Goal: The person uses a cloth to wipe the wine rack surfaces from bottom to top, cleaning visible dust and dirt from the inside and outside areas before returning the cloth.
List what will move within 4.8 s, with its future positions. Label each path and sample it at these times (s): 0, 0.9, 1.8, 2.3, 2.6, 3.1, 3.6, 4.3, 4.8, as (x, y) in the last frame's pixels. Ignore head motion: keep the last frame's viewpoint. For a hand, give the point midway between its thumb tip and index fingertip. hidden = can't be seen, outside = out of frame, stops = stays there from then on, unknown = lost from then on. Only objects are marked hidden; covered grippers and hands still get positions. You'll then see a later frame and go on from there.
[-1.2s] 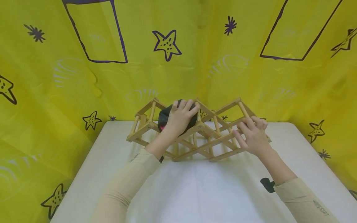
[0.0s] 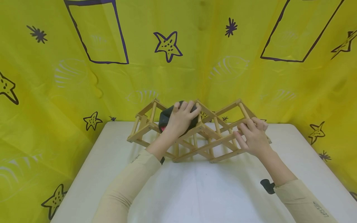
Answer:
wooden lattice wine rack: (198, 132) (198, 132) (199, 132) (198, 132) (198, 132) (202, 132) (208, 131) stops
black and pink cloth: (178, 118) (178, 118) (177, 116) (162, 112) (144, 121) (134, 146) (135, 152) (138, 155) (140, 156)
left hand: (198, 109) (197, 108) (199, 108) (180, 100) (160, 106) (144, 128) (145, 134) (148, 137) (151, 138)
right hand: (239, 131) (240, 132) (240, 132) (239, 132) (240, 132) (242, 134) (238, 140) (258, 133) (256, 129)

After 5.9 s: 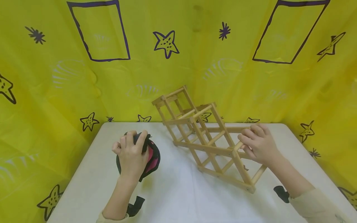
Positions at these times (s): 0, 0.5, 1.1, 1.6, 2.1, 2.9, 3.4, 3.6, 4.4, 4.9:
wooden lattice wine rack: (206, 137) (205, 141) (204, 146) (203, 150) (202, 150) (198, 151) (193, 149) (192, 150) (192, 146) (188, 146)
black and pink cloth: (138, 155) (136, 158) (134, 161) (133, 164) (132, 164) (131, 165) (128, 166) (127, 166) (125, 166) (119, 167)
left hand: (149, 139) (146, 140) (144, 143) (143, 144) (142, 145) (140, 145) (137, 145) (136, 145) (134, 145) (127, 146)
right hand: (243, 141) (237, 147) (230, 154) (221, 159) (222, 160) (213, 165) (197, 163) (205, 152) (212, 126) (210, 127)

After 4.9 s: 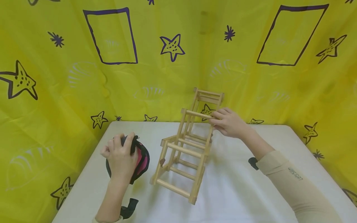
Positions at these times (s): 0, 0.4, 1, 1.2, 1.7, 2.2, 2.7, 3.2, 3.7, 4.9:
wooden lattice wine rack: (192, 142) (192, 139) (197, 125) (196, 123) (194, 123) (194, 124) (197, 120) (201, 119) stops
black and pink cloth: (128, 159) (120, 160) (127, 154) (127, 152) (127, 153) (126, 154) (127, 153) (132, 153) (143, 153) (136, 117)
left hand: (136, 140) (127, 140) (130, 136) (130, 134) (130, 136) (129, 136) (130, 136) (135, 136) (148, 136) (146, 107)
right hand: (213, 125) (214, 128) (210, 118) (207, 116) (227, 105) (237, 105) (239, 108) (242, 114) (240, 118) (240, 115)

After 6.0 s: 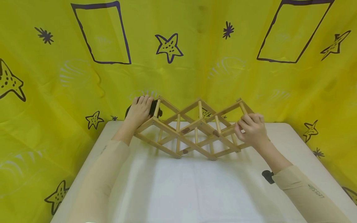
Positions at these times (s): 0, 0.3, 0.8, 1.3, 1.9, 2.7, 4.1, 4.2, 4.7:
black and pink cloth: (142, 110) (144, 110) (141, 111) (136, 115) (141, 112) (140, 111) (137, 114) (137, 114) (133, 113)
left hand: (154, 107) (155, 107) (154, 105) (149, 110) (153, 109) (149, 104) (148, 106) (148, 106) (142, 103)

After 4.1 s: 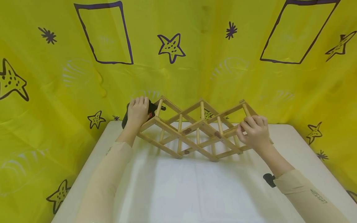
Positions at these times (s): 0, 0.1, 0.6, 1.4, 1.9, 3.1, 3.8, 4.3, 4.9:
black and pink cloth: (139, 114) (138, 114) (135, 113) (117, 127) (128, 140) (179, 144) (180, 142) (181, 141) (181, 146)
left hand: (150, 107) (150, 107) (144, 103) (117, 111) (129, 123) (191, 134) (196, 132) (194, 127) (190, 131)

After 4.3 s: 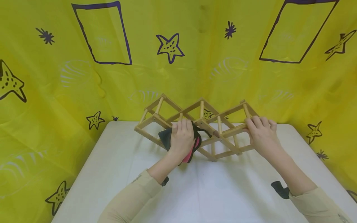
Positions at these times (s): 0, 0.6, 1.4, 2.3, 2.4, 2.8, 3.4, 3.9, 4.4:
black and pink cloth: (181, 141) (181, 146) (177, 139) (175, 141) (175, 142) (176, 140) (175, 147) (190, 142) (201, 132)
left hand: (194, 128) (189, 132) (186, 124) (186, 127) (186, 128) (189, 127) (189, 137) (208, 131) (228, 128)

